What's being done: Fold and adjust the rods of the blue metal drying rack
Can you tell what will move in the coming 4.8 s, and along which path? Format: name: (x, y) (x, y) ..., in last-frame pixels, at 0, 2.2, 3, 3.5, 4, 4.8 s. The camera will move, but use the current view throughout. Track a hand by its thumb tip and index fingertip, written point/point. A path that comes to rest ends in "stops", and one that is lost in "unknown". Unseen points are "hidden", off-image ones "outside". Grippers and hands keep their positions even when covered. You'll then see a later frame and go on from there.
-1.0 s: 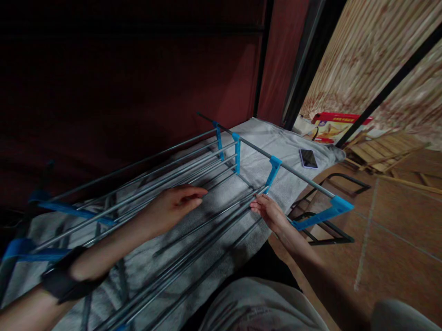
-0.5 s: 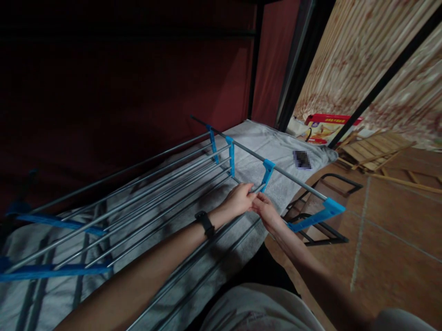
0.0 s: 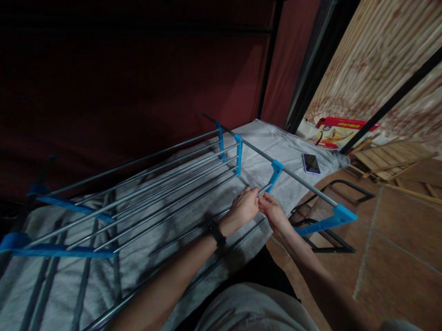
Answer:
left hand: (256, 199)/(260, 193) (272, 223)/(278, 216) (258, 207)/(264, 199) (264, 203)/(265, 199) (267, 200)/(264, 197) (269, 197)/(267, 197)
right hand: (258, 196)/(258, 202) (273, 197)/(270, 187) (263, 201)/(262, 197) (267, 201)/(263, 197) stops

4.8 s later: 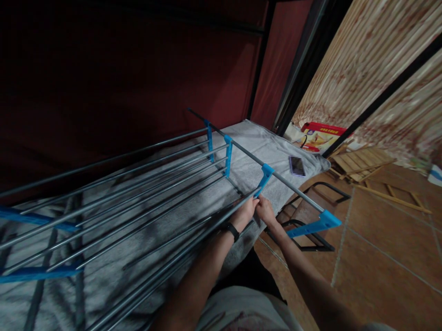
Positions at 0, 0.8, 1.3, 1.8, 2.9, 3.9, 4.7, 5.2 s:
right hand: (256, 203)/(251, 200) (256, 203)/(252, 200) (255, 203)/(251, 200) (258, 213)/(253, 204) (250, 226)/(244, 218) (244, 244)/(241, 236) (243, 236)/(238, 227) (234, 246)/(228, 239)

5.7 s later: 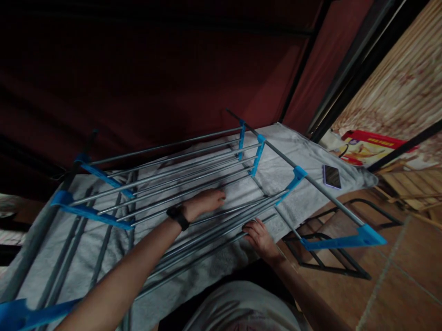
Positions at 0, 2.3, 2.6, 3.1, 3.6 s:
gray metal rod: (218, 213) hidden (40, 213) (38, 206) (52, 196)
right hand: (245, 236)/(241, 231) (286, 188)/(281, 177) (283, 166)/(288, 158) (285, 161)/(288, 161) (279, 154)/(281, 152)

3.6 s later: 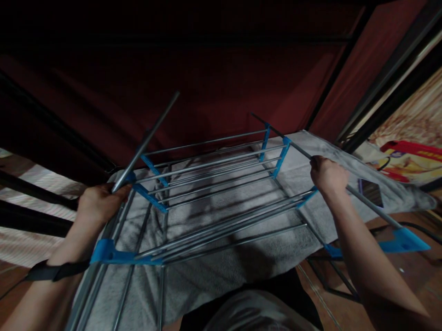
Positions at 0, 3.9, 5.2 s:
metal rack with blue brackets: (222, 200) (228, 192) (228, 192)
gray metal rod: (117, 186) (239, 232) (247, 272)
left hand: (130, 188)/(122, 199) (270, 234)/(274, 229) (252, 277)/(256, 270)
right hand: (312, 163)/(313, 161) (256, 237)/(248, 231) (328, 253)/(324, 243)

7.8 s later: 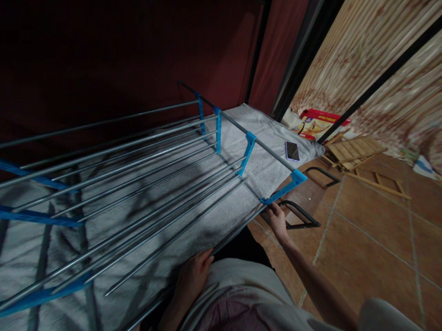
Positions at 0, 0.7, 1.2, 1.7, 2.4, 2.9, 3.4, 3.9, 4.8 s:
gray metal rod: (204, 256) (205, 256) (205, 255) (213, 255) (214, 255) (215, 256) stops
left hand: (209, 257)/(215, 250) (210, 256)/(215, 250) (210, 258)/(214, 252) (214, 262)/(217, 256) outside outside outside outside outside

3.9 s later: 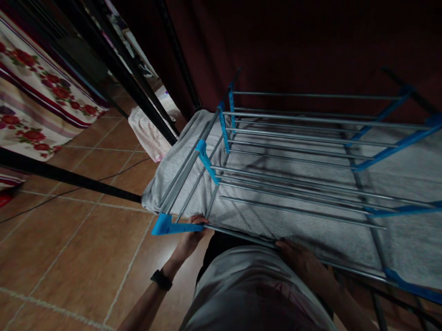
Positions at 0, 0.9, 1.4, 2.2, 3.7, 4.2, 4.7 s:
right hand: (286, 257)/(275, 246) (288, 258)/(275, 249) (287, 258)/(275, 247) (287, 259)/(274, 249) (292, 260)/(284, 244) (397, 300)/(409, 298) (395, 282)/(394, 274)

